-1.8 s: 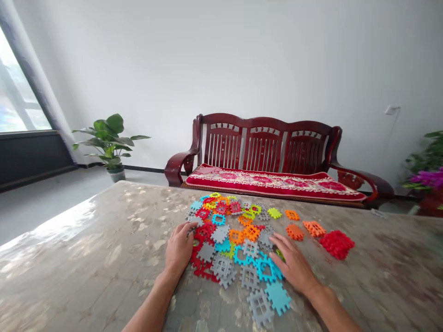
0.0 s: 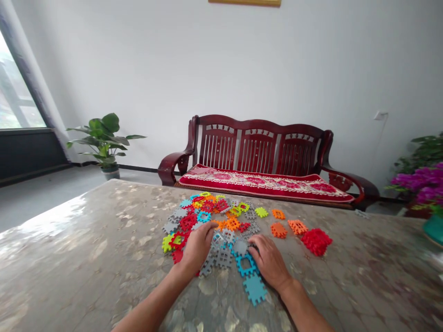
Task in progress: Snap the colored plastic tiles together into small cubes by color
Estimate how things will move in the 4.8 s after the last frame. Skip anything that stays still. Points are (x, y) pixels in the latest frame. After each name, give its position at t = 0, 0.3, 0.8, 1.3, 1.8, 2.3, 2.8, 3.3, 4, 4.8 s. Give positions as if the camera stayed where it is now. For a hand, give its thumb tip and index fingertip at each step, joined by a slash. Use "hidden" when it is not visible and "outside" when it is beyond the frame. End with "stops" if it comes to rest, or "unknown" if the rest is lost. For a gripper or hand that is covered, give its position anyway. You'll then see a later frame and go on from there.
gray window tile: (217, 242) (225, 240) (236, 242) (279, 237) (283, 241) (282, 244) (284, 245) stops
left hand: (214, 230)/(220, 229) (220, 233)/(225, 229) (229, 235)/(237, 232) (183, 212)/(188, 207) (169, 218)/(171, 215) (171, 219)/(174, 216) stops
right hand: (252, 247)/(249, 246) (251, 248)/(248, 239) (245, 248)/(238, 244) (285, 236)/(282, 229) (282, 242)/(282, 235) (283, 245)/(284, 236) (285, 243)/(285, 236) (242, 250)/(238, 244) (223, 237)/(222, 228) (295, 251)/(292, 233)

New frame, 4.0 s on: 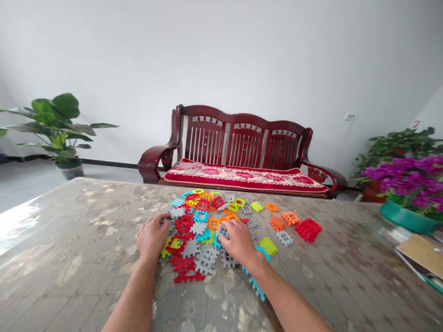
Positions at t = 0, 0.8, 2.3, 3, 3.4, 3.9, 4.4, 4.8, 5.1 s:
solid gray tile: (241, 244) (241, 244) (241, 244) (272, 258) (270, 255) (292, 237) (288, 238) stops
right hand: (224, 235)/(222, 226) (291, 241)/(287, 225) (277, 240)/(275, 226) (275, 265)/(269, 252) (271, 262)/(262, 247) (291, 242)/(287, 224) (286, 240)/(288, 222) (286, 242)/(288, 224) (283, 240)/(286, 225)

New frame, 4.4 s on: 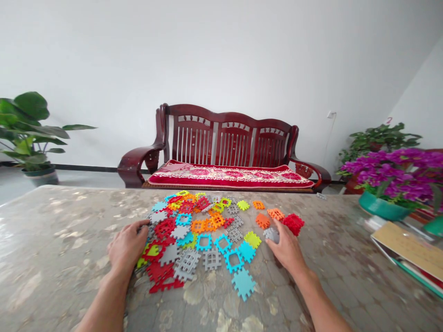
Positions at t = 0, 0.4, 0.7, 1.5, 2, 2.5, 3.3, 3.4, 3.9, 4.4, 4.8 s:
gray four-pane tile: (212, 259) (212, 259) (212, 259) (212, 259) (212, 259) (212, 259) (212, 259) (212, 259) (210, 262) (215, 253) (258, 222)
right hand: (271, 237)/(273, 219) (271, 239)/(273, 221) (268, 238)/(271, 222) (269, 239)/(272, 224) (270, 238)/(269, 228) (269, 237)/(270, 227) (211, 273)/(207, 249) (205, 276)/(202, 249) (202, 275)/(208, 259) (212, 264)/(210, 248) (256, 229)/(255, 214)

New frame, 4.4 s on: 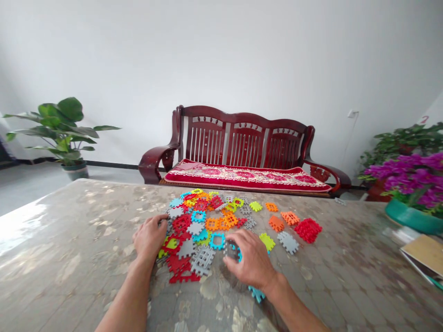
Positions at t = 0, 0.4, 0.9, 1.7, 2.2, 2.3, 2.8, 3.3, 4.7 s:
gray four-pane tile: (229, 251) (272, 224) (286, 238) (292, 234) (285, 235) (285, 235) (285, 236) (286, 235) (289, 239)
gray lattice tile: (203, 258) (203, 258) (203, 258) (203, 258) (203, 258) (203, 258) (203, 258) (203, 258) (215, 262)
right hand: (227, 262)/(225, 246) (271, 231)/(269, 216) (291, 246)/(282, 223) (294, 240)/(293, 225) (285, 242)/(284, 225) (287, 242)/(284, 227) (285, 242)/(286, 227) (284, 242)/(284, 227) (214, 282)/(213, 252)

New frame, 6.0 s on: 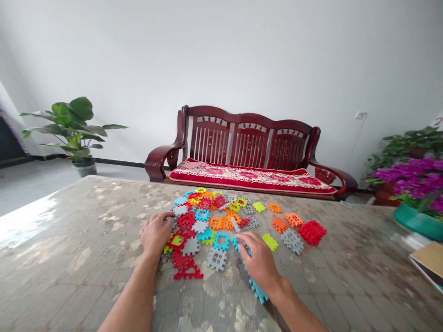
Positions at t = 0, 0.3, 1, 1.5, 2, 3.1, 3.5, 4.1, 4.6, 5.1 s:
gray lattice tile: (235, 225) (229, 233) stops
gray arched window tile: (217, 260) (214, 263) (217, 276) (216, 274) (219, 270) (292, 224) (293, 233) stops
right hand: (241, 246)/(235, 235) (214, 289)/(208, 270) (224, 288)/(214, 272) (223, 283)/(213, 270) (227, 278)/(215, 263) (295, 230)/(294, 217) (297, 236)/(296, 222) (289, 235)/(290, 226) (291, 234)/(293, 226) (295, 239)/(293, 229)

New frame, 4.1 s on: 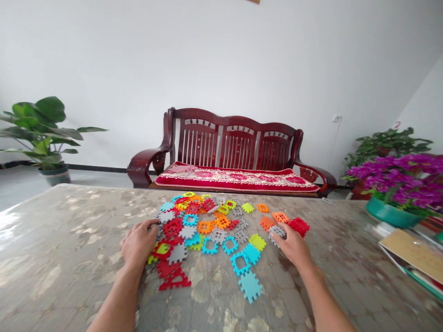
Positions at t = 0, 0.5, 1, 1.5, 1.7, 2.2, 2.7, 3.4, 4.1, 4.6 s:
right hand: (276, 233)/(277, 225) (278, 232)/(280, 225) (281, 237)/(280, 227) (277, 236)/(279, 226) (277, 235)/(278, 226) (279, 234)/(280, 225) (281, 239)/(278, 230) (277, 238)/(277, 228) (283, 241)/(281, 231) (285, 246)/(283, 229)

